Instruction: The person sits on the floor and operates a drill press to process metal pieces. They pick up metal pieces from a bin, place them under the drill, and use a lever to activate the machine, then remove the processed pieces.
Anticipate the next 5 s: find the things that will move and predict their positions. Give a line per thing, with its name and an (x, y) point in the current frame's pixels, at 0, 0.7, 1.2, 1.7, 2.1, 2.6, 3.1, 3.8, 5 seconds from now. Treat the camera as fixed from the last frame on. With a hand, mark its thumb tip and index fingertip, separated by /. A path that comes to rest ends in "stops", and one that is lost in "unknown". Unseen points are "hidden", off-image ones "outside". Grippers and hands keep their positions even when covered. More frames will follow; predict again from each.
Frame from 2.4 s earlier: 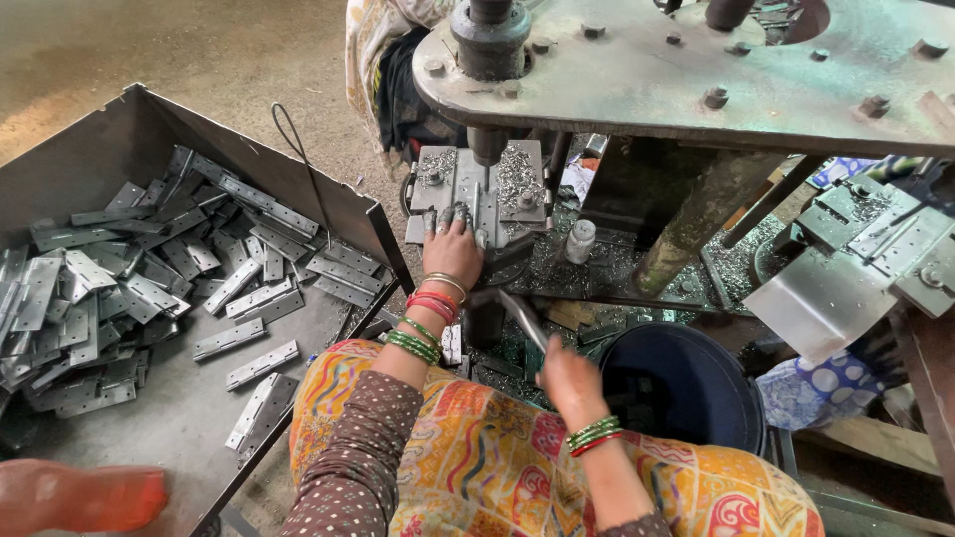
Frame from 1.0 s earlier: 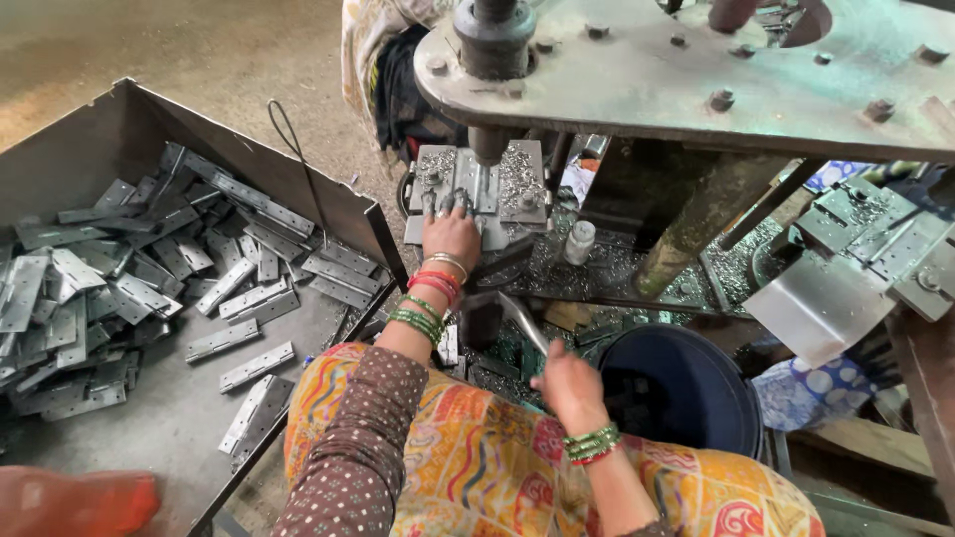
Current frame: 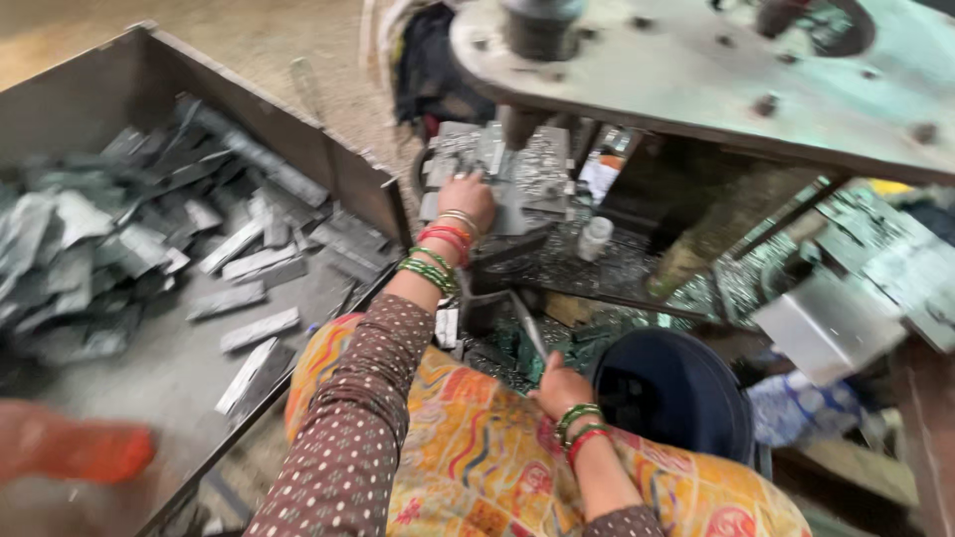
bent steel lever handle: (528, 324) (538, 300) (540, 300) (531, 302) (537, 317) (533, 315) (523, 335) (526, 329) (532, 320)
steel hinge: (231, 246) (231, 246) (200, 244) (206, 267) (409, 191) (486, 232) (483, 208) (487, 204) (491, 199)
left hand: (488, 199)/(488, 204) (227, 270)/(211, 249) (218, 246)/(211, 233) (232, 273)/(229, 271) (410, 222)/(415, 205) (498, 266)/(482, 247) (480, 242)/(473, 240) (478, 235)/(473, 226) (483, 239)/(478, 244)
right hand: (533, 391)/(560, 362) (556, 317)/(565, 309) (558, 318)/(565, 310) (547, 319)/(555, 306) (544, 337)/(553, 320) (538, 341)/(549, 320) (538, 389)/(550, 370) (528, 385)/(556, 359) (537, 353)/(557, 334)

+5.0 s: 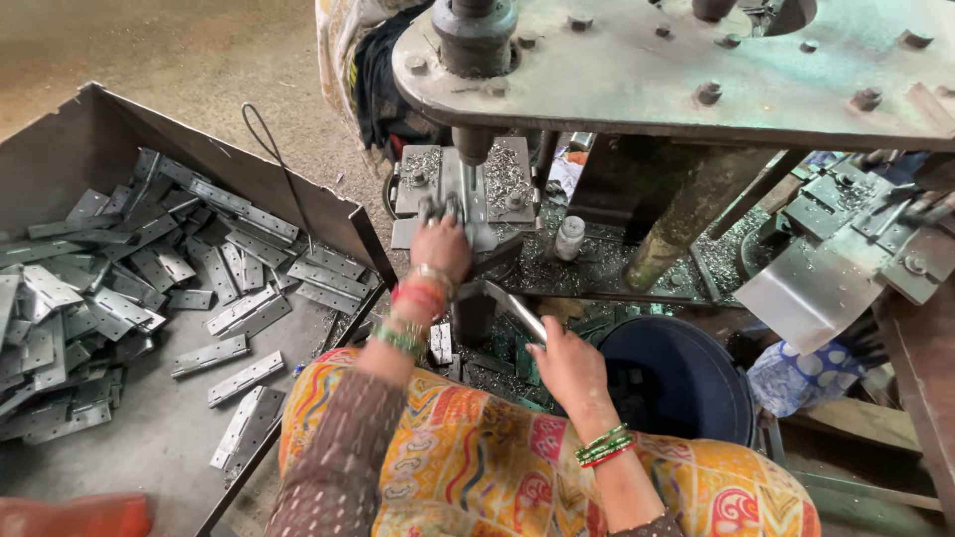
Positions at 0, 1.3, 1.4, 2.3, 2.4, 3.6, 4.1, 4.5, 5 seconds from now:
bent steel lever handle: (524, 315) (527, 318) (524, 320) (520, 334) (519, 326) stops
steel hinge: (466, 197) (467, 211) (464, 207) (464, 215) stops
left hand: (463, 238)/(460, 244) (471, 251)/(458, 235) (469, 245)/(456, 231) (443, 247)/(439, 233) (428, 246)/(426, 230) (468, 368)/(467, 332) (495, 460)/(529, 465) (388, 463)/(375, 369) (379, 452)/(383, 352)
right hand: (533, 348)/(551, 326) (530, 338)/(543, 316) (533, 349)/(545, 325) (527, 384)/(549, 355) (526, 371)/(547, 344) (505, 339)/(505, 313) (549, 349)/(541, 342) (550, 352)/(539, 347) (549, 357)/(538, 351)

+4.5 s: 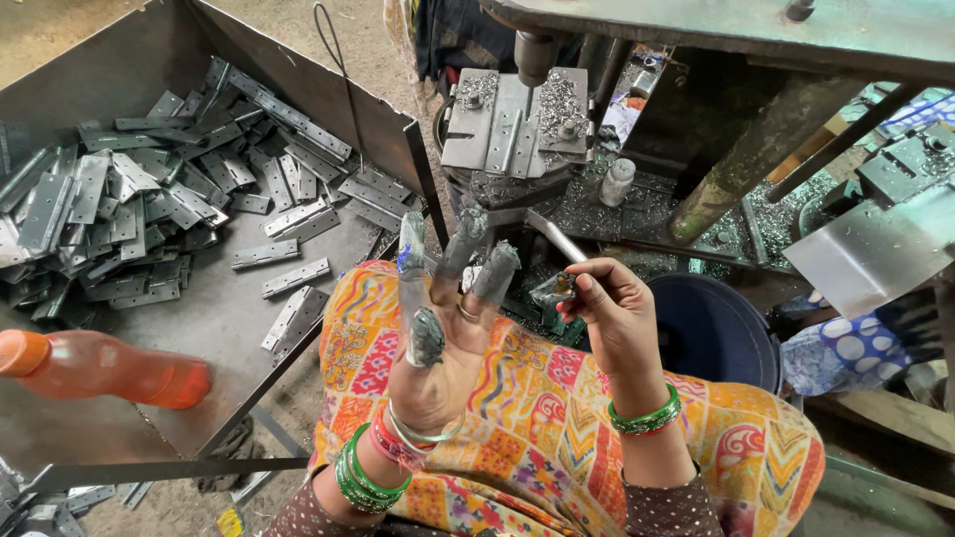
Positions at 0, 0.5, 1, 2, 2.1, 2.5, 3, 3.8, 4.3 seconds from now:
left hand: (426, 327)/(421, 246) (419, 316)/(429, 233) (390, 300)/(467, 248) (552, 376)/(574, 321) (541, 351)/(573, 314) (475, 318)/(574, 311) (576, 389)/(588, 314) (542, 397)/(573, 325) (560, 381)/(576, 347)
right hand: (585, 276)/(574, 271) (584, 279)/(574, 274) (580, 280)/(570, 275) (590, 316)/(579, 296) (591, 310)/(586, 299) (607, 304)/(587, 293) (591, 314)/(576, 297) (577, 343)/(577, 318) (606, 348)/(596, 327)

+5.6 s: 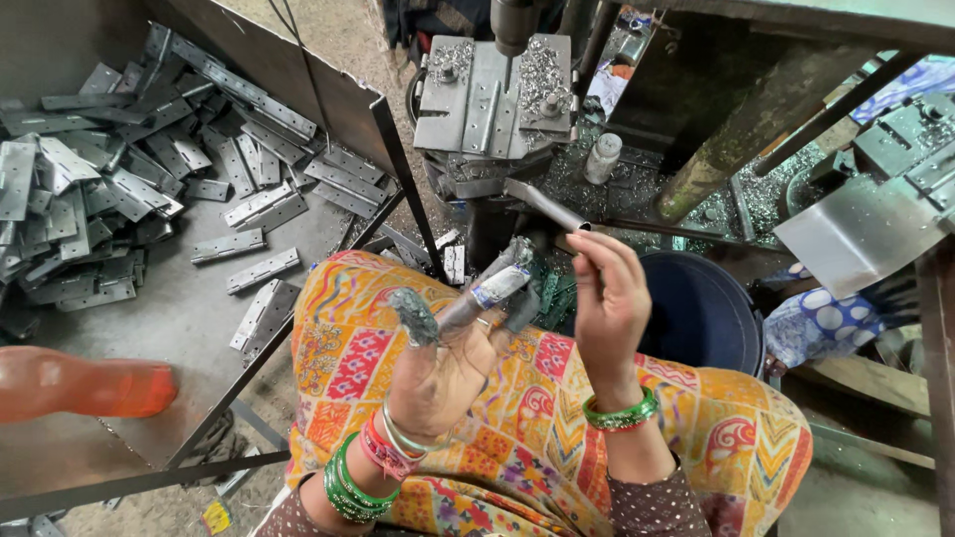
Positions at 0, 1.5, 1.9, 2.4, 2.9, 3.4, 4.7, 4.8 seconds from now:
bent steel lever handle: (552, 209) (535, 264) (536, 261) (531, 255) (534, 250) (536, 253) (534, 212) (534, 212)
steel hinge: (489, 118) (490, 101) (492, 96) (491, 88) (493, 78) (498, 71) (482, 55) (482, 55)
steel hinge: (263, 272) (263, 272) (263, 272) (263, 272) (263, 272) (263, 272) (223, 266) (223, 269)
left hand: (412, 308)/(510, 275) (478, 146)/(475, 146) (484, 137)/(485, 143) (485, 141)/(485, 151) (478, 118)/(480, 127) (482, 110)/(482, 119) (232, 288)/(236, 274) (235, 284)/(240, 275)
right hand: (574, 259)/(573, 240) (553, 293)/(561, 302) (557, 291)/(567, 285) (541, 300)/(563, 284) (544, 307)/(567, 281) (544, 302)/(567, 280) (555, 229)/(562, 215) (554, 232)/(561, 216)

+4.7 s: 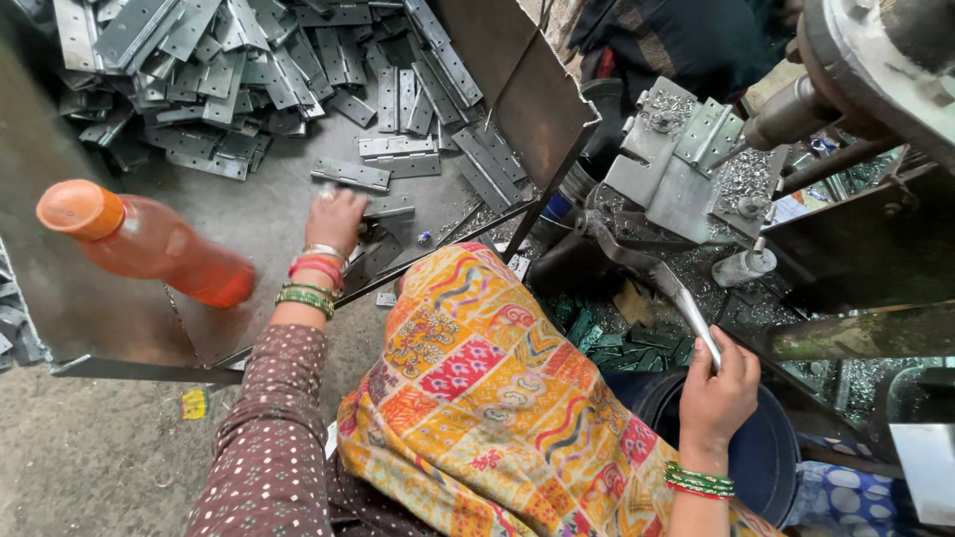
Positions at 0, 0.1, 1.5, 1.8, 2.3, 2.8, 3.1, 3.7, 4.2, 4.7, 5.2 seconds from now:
bent steel lever handle: (691, 313) (692, 313) (716, 337) (701, 335) (653, 339) (648, 341) (652, 341) (660, 344) (731, 334) (732, 319) (732, 319)
steel hinge: (373, 207) (373, 211) (684, 196) (688, 196) (688, 196) (701, 191) (703, 190) (691, 176) (691, 185) (705, 192) (705, 192)
small dark finger cover: hidden hidden hidden hidden hidden hidden hidden hidden hidden (727, 312) (762, 313)
left hand: (353, 221)/(363, 211) (359, 220)/(366, 214) (664, 225)/(644, 219) (662, 239)/(648, 226) (666, 233)/(652, 223) (666, 225)/(653, 214) (659, 231)/(651, 214) (659, 210)/(650, 200) (663, 215)/(651, 205) (555, 274)/(555, 252) (553, 269)/(557, 242)
right hand: (702, 339)/(716, 330) (699, 341)/(715, 330) (683, 347)/(705, 334) (675, 355)/(703, 343) (622, 383)/(651, 383) (615, 387)/(650, 374) (621, 388)/(648, 377) (632, 393)/(675, 376) (720, 359)/(710, 334) (735, 316)/(748, 300) (758, 317)/(773, 306)

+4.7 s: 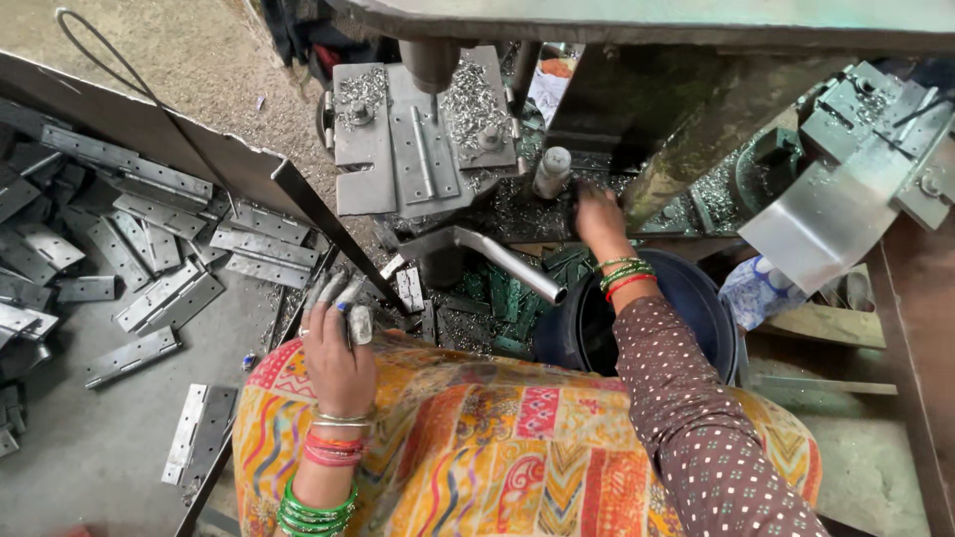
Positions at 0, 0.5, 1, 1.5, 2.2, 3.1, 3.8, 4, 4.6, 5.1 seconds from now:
bent steel lever handle: (516, 267) (516, 267) (516, 267) (516, 267) (516, 267) (516, 267) (516, 267) (516, 267) (493, 273) (501, 278)
small dark finger cover: (571, 206) (588, 195) (600, 236) (623, 392) (547, 419) (597, 373) (625, 200) (608, 185) hidden hidden
left hand: (357, 321)/(342, 300) (360, 311)/(343, 284) (368, 293)/(357, 273) (386, 300)/(383, 273) (521, 475)/(526, 437) (486, 440)/(496, 391) (439, 345)/(450, 318) (441, 343)/(453, 318) (449, 313)/(435, 276) (424, 195)/(418, 198)
right hand: (578, 205)/(579, 184) (588, 201)/(592, 184) (622, 252)/(627, 239) (624, 421)/(668, 415) (555, 434)/(563, 406) (621, 380)/(601, 355) (640, 198)/(631, 193) (637, 194)/(629, 191) (510, 296)/(524, 259) (512, 309)/(532, 281)

